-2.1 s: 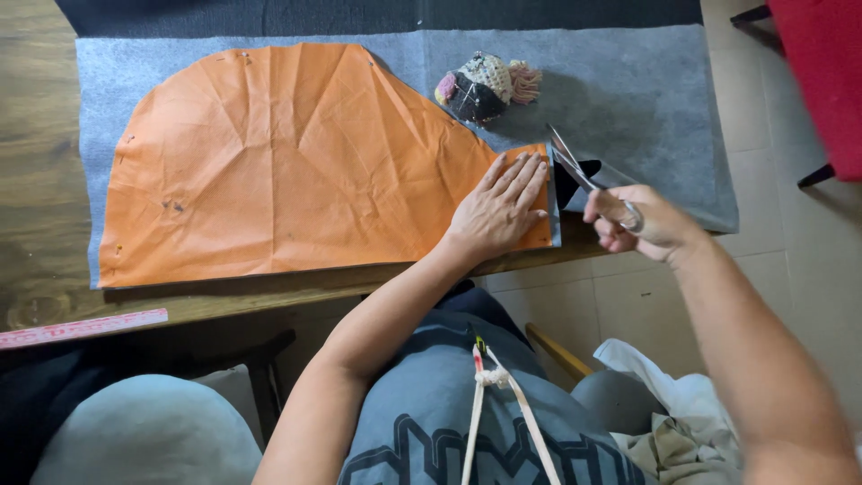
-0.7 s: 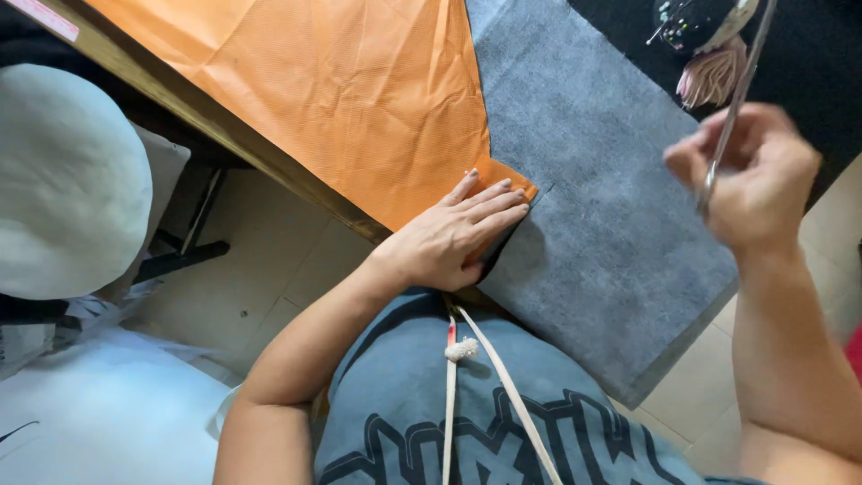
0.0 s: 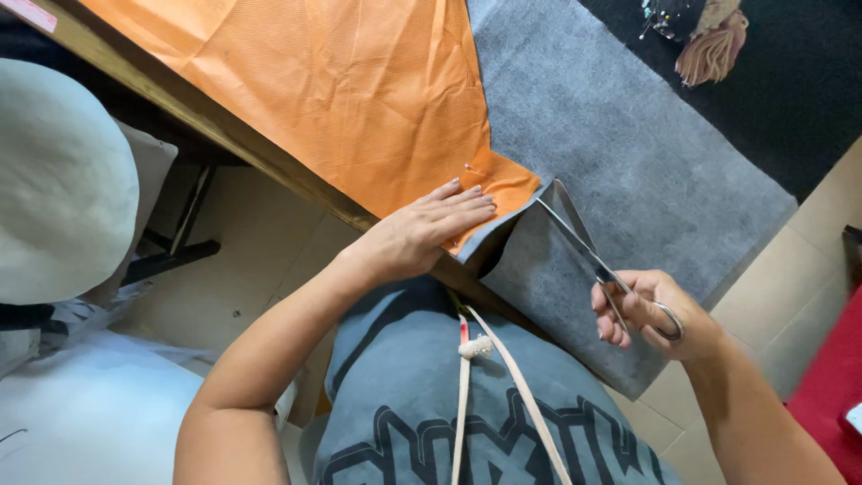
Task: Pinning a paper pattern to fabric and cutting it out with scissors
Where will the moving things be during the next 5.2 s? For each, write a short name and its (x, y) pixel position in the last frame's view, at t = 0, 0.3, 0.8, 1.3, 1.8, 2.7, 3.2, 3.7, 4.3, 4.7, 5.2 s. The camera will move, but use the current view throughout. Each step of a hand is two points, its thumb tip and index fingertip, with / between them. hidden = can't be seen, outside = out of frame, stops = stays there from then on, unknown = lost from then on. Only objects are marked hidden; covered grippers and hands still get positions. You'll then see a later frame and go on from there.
metal scissors: (598, 265) (602, 251) (614, 224) (617, 221) (620, 209) (606, 197) (598, 190) (590, 189) (579, 179) (582, 172) (582, 138)
left hand: (450, 230)/(492, 212) (448, 225)/(490, 213) (467, 242)/(499, 229) (464, 237)/(499, 230) (464, 238)/(500, 228) (459, 235)/(500, 229) (458, 238)/(500, 229) (461, 237)/(499, 228) (458, 236)/(498, 228) (453, 240)/(499, 228) (447, 238)/(495, 230)
right hand: (634, 298)/(596, 306) (632, 277)/(600, 290) (625, 258)/(612, 256) (626, 258)/(616, 253) (638, 252)/(635, 243) (627, 239)/(629, 230) (623, 230)/(612, 223) (610, 235)/(619, 219) (597, 220)/(610, 209) (607, 209)/(607, 202) (628, 169)/(604, 162)

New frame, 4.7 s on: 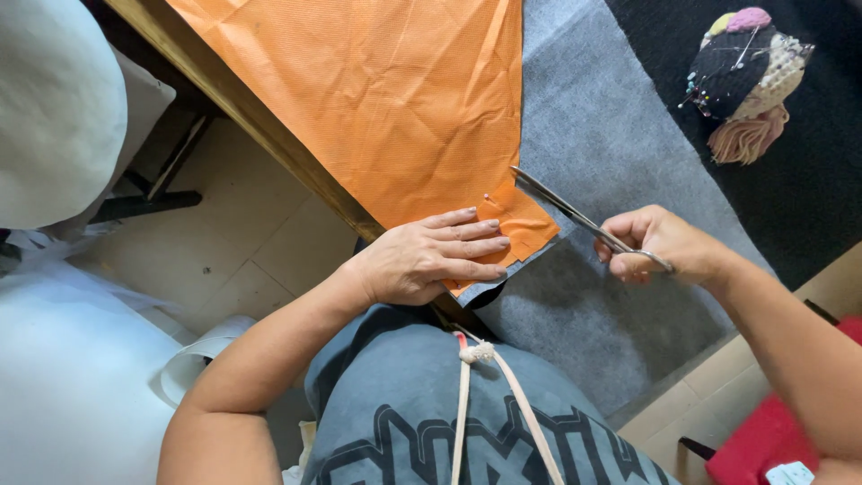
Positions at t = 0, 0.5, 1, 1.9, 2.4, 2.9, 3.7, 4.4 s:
metal scissors: (593, 228) (599, 193) (603, 186) (602, 189) (591, 230) (549, 253) (546, 247) (546, 237)
left hand: (455, 273)/(504, 274) (449, 270)/(500, 276) (456, 272)/(499, 274) (457, 273)/(500, 274) (454, 267)/(501, 270) (450, 267)/(490, 268) (476, 213)/(511, 152) (525, 128)/(525, 9)
right hand: (610, 271)/(610, 262) (638, 236)/(615, 220) (653, 224)/(628, 207) (651, 231)/(642, 207) (606, 268)/(586, 264) (551, 283)/(529, 278) (524, 275)/(529, 280) (526, 274)/(527, 275)

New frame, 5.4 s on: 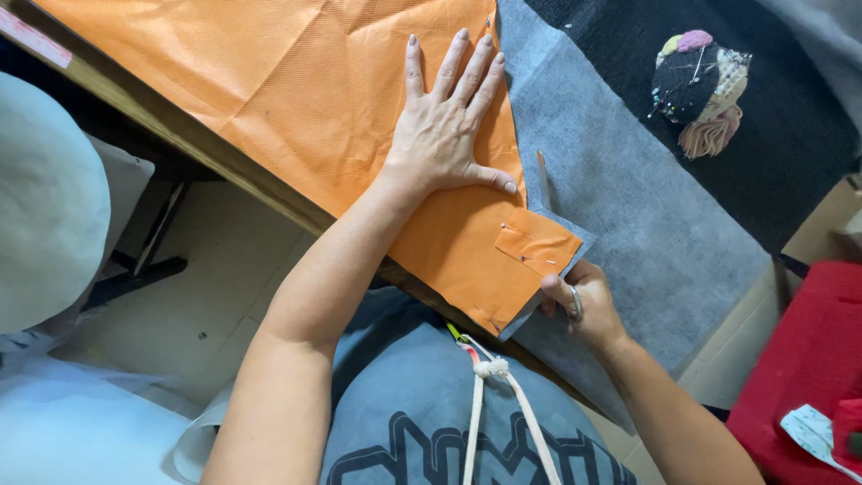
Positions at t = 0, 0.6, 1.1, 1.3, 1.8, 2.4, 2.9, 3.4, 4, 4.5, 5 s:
metal scissors: (556, 242) (551, 221) (546, 217) (546, 202) (546, 190) (543, 170) (541, 158) (538, 159) (533, 128) (529, 96) (529, 87)
left hand: (520, 200)/(501, 56) (519, 196)/(499, 57) (515, 198)/(497, 55) (515, 195)/(496, 57) (516, 154)/(498, 58) unknown
right hand: (543, 277)/(545, 289) (545, 260)/(540, 273) (533, 256)/(529, 247) (535, 243)/(519, 229) (536, 232)/(526, 229) (524, 199)/(530, 212) (518, 184)/(526, 202) (517, 185)/(528, 196) (509, 144)/(519, 161) (511, 112)/(516, 139) (502, 100)/(513, 127)

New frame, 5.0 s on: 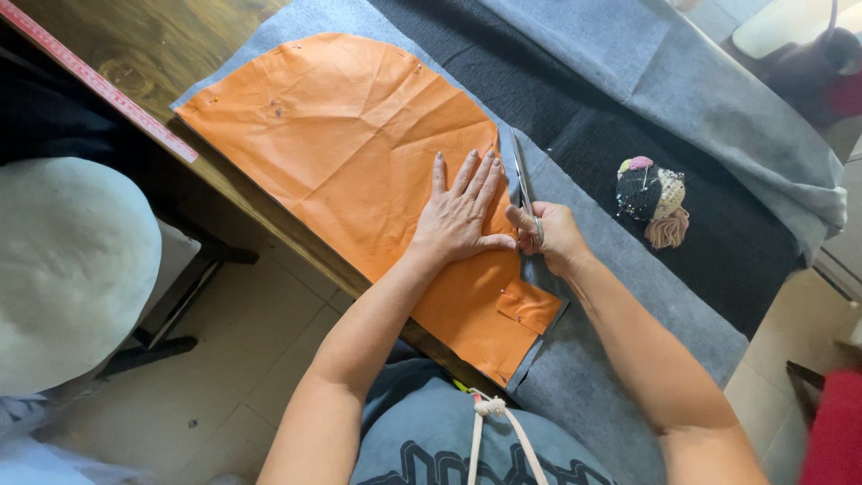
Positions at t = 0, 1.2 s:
metal scissors: (525, 193) (517, 157)
right hand: (505, 201)/(514, 222) (498, 170)/(506, 188)

